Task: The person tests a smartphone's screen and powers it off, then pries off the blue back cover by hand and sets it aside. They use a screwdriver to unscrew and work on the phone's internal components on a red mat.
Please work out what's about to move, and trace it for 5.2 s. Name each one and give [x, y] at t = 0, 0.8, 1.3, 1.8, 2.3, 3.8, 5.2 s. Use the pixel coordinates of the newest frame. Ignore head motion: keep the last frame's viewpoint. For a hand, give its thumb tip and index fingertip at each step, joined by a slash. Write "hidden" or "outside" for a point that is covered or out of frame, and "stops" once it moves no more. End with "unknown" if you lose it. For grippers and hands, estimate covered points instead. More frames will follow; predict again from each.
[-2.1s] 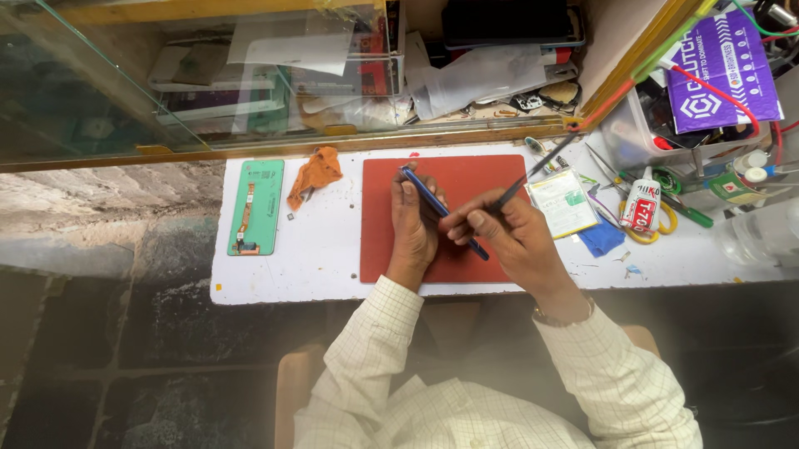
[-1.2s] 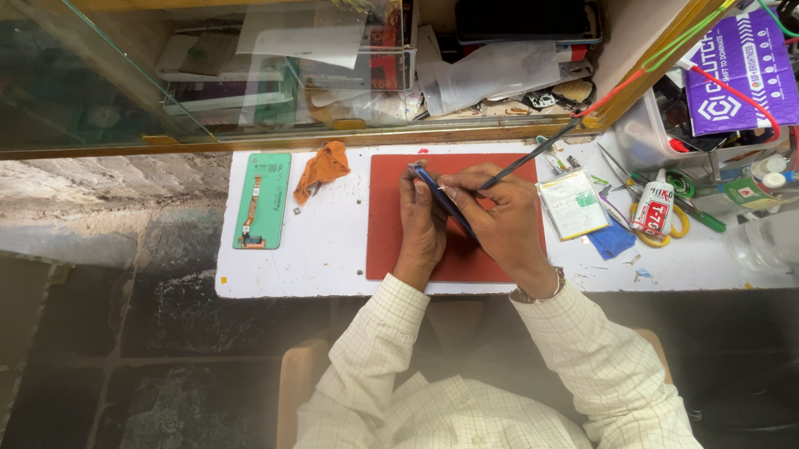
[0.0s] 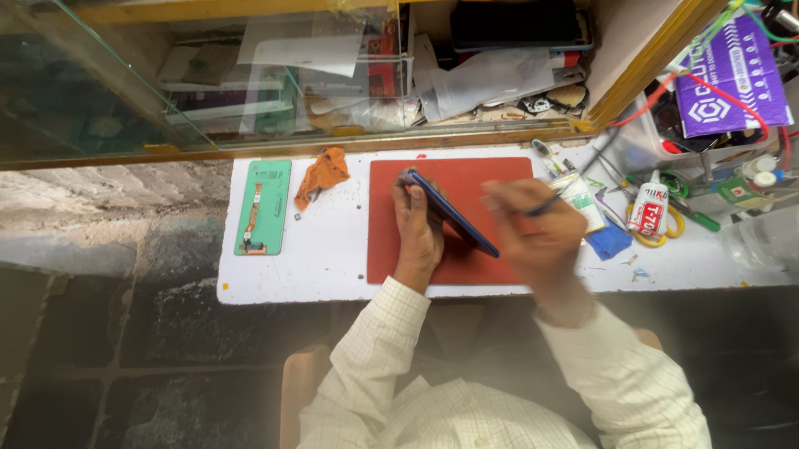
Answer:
blue smartphone: [453, 213] [431, 221] [420, 209] [412, 211] [412, 214] [413, 217] [395, 214]
SIM card tray: hidden hidden hidden hidden hidden [370, 213] [213, 219]
left hand: [415, 188]/[415, 172] [382, 188]/[429, 162] [373, 198]/[381, 194] [372, 203]/[377, 205] [367, 204]/[374, 207] [357, 213]/[361, 218] [207, 212]/[203, 224]
right hand: [498, 204]/[497, 192] [433, 270]/[456, 201] [423, 255]/[438, 197] [418, 255]/[428, 202] [417, 259]/[427, 205] [417, 262]/[425, 210] [399, 259]/[408, 208]

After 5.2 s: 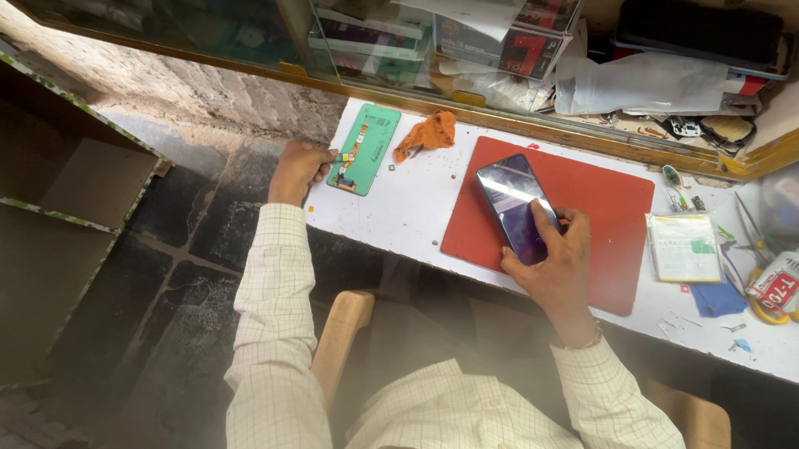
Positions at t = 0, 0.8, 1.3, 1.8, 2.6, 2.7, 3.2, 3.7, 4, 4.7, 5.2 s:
blue smartphone: [519, 207] [578, 208] [566, 209] [563, 206] [573, 209] [574, 210] [578, 214] [577, 218] [576, 216] [592, 219] [599, 217]
left hand: [340, 149]/[333, 159] [480, 184]/[475, 179] [533, 186]/[552, 188] [529, 186]/[542, 188] [539, 188]/[553, 186] [543, 187]/[557, 185] [558, 187]/[572, 183] [549, 196]/[557, 208] [545, 192]/[552, 202] [551, 185]/[561, 188] [560, 194]/[564, 193]
right hand: [506, 252]/[535, 205] [605, 254]/[579, 207] [547, 262]/[578, 206] [539, 260]/[579, 203] [548, 260]/[591, 205] [551, 265]/[591, 205] [558, 270]/[587, 206] [547, 270]/[592, 213] [548, 267]/[592, 213] [554, 268]/[641, 209] [555, 257]/[644, 196]

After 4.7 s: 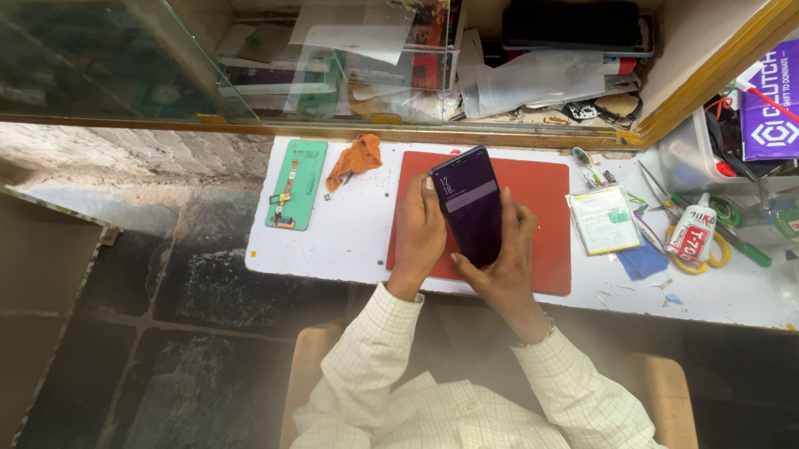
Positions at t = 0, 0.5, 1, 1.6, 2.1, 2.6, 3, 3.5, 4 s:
blue smartphone: [472, 206] [474, 202] [470, 207] [468, 201] [478, 206] [478, 204] [478, 202] [493, 204] [516, 196]
left hand: [428, 182]/[442, 183] [432, 188]/[440, 187] [429, 194]/[436, 198] [428, 165]/[440, 160] [438, 157]/[450, 156] [438, 153]/[452, 155] [437, 148]/[453, 147] [459, 149]/[472, 154] [432, 147]/[455, 157]
right hand: [455, 257]/[507, 188] [452, 247]/[506, 177] [455, 244]/[503, 179] [479, 226]/[492, 193] [503, 192]/[458, 194] [511, 189]/[457, 199] [502, 189]/[457, 200] [526, 185]/[471, 187] [563, 177]/[495, 171]

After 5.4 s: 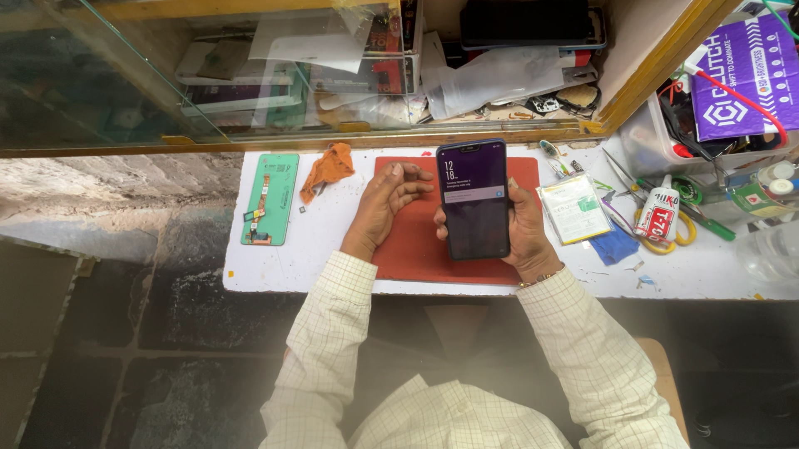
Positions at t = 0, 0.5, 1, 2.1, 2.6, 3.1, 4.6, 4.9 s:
blue smartphone: [474, 200] [474, 200] [484, 195] [486, 196] [488, 199] [498, 241] [534, 246] [535, 241]
left hand: [399, 161]/[419, 167] [399, 161]/[418, 168] [466, 256]/[456, 217] [496, 279]/[484, 219] [430, 224]/[401, 183] [432, 244]/[438, 227] [451, 268]/[453, 247] [451, 266]/[455, 245]
right hand: [514, 178]/[452, 178] [515, 179]/[452, 176] [522, 173]/[466, 173] [525, 177]/[472, 168] [483, 224]/[462, 199] [476, 237]/[476, 232] [596, 258]/[630, 227] [586, 245]/[605, 209]

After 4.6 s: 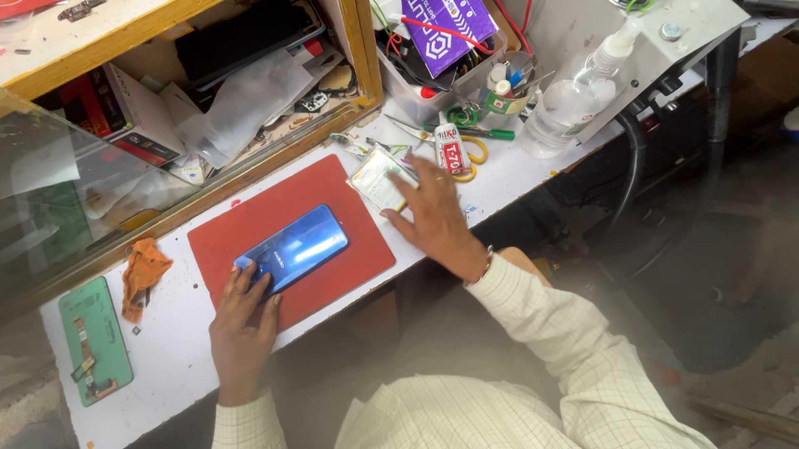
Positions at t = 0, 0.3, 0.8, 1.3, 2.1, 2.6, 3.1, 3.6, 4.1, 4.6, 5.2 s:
blue smartphone: [292, 248] [291, 243] [279, 247] [267, 248] [276, 247] [307, 211] stops
flat white phone battery: [378, 178] [368, 172] [412, 109] [407, 124] [422, 121] stops
clear plastic box of supplies with purple packet: [437, 69] [437, 69] [437, 69] [437, 69] [437, 69] [437, 69] [443, 44] [435, 26] [438, 2] outside outside
clear tool cup with green label: [503, 100] [503, 100] [503, 100] [503, 100] [503, 100] [503, 100] [507, 88] [506, 61] [511, 50] [546, 14] [489, 74]
left hand: [274, 295]/[266, 276] [275, 293]/[267, 273] [272, 293]/[263, 273] [270, 291]/[260, 272] [268, 295]/[258, 273] [316, 268]/[307, 246] [468, 90]/[467, 83] [425, 33]/[425, 22] [439, 11]/outside outside outside
right hand: [389, 214]/[393, 176] [379, 207]/[368, 171] [428, 144]/[414, 118] [415, 144]/[406, 122] [398, 172]/[399, 171] [501, 150]/[509, 132] [510, 112]/[530, 72] [530, 53]/[543, 38] [535, 37]/[543, 21] outside [521, 58]/[525, 42]

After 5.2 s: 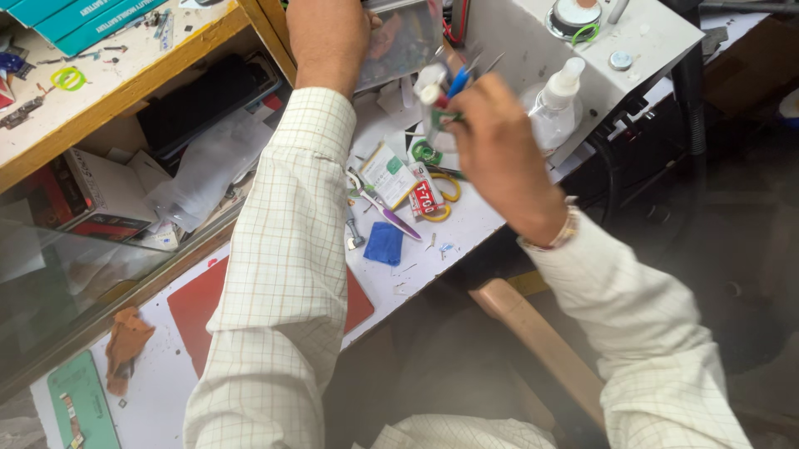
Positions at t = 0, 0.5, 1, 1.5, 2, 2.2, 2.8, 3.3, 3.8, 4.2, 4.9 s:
clear plastic box of supplies with purple packet: [393, 37] [397, 38] [395, 36] [392, 41] [388, 45] [382, 62] [369, 81] stops
small translucent plastic piece: hidden hidden hidden hidden [372, 143] [411, 163] [417, 206] [372, 247] hidden hidden hidden
left hand: [368, 5]/[366, 10] [374, 8]/outside [376, 4]/outside unknown
right hand: [456, 124]/[455, 110] [444, 111]/[444, 92] [305, 105]/[313, 96] [302, 117]/[306, 102] [360, 147]/[347, 116] [407, 177]/[409, 132] [420, 224]/[426, 196] [379, 267]/[375, 256] [438, 247]/[443, 237] [469, 218]/[471, 204] [454, 224]/[456, 210]

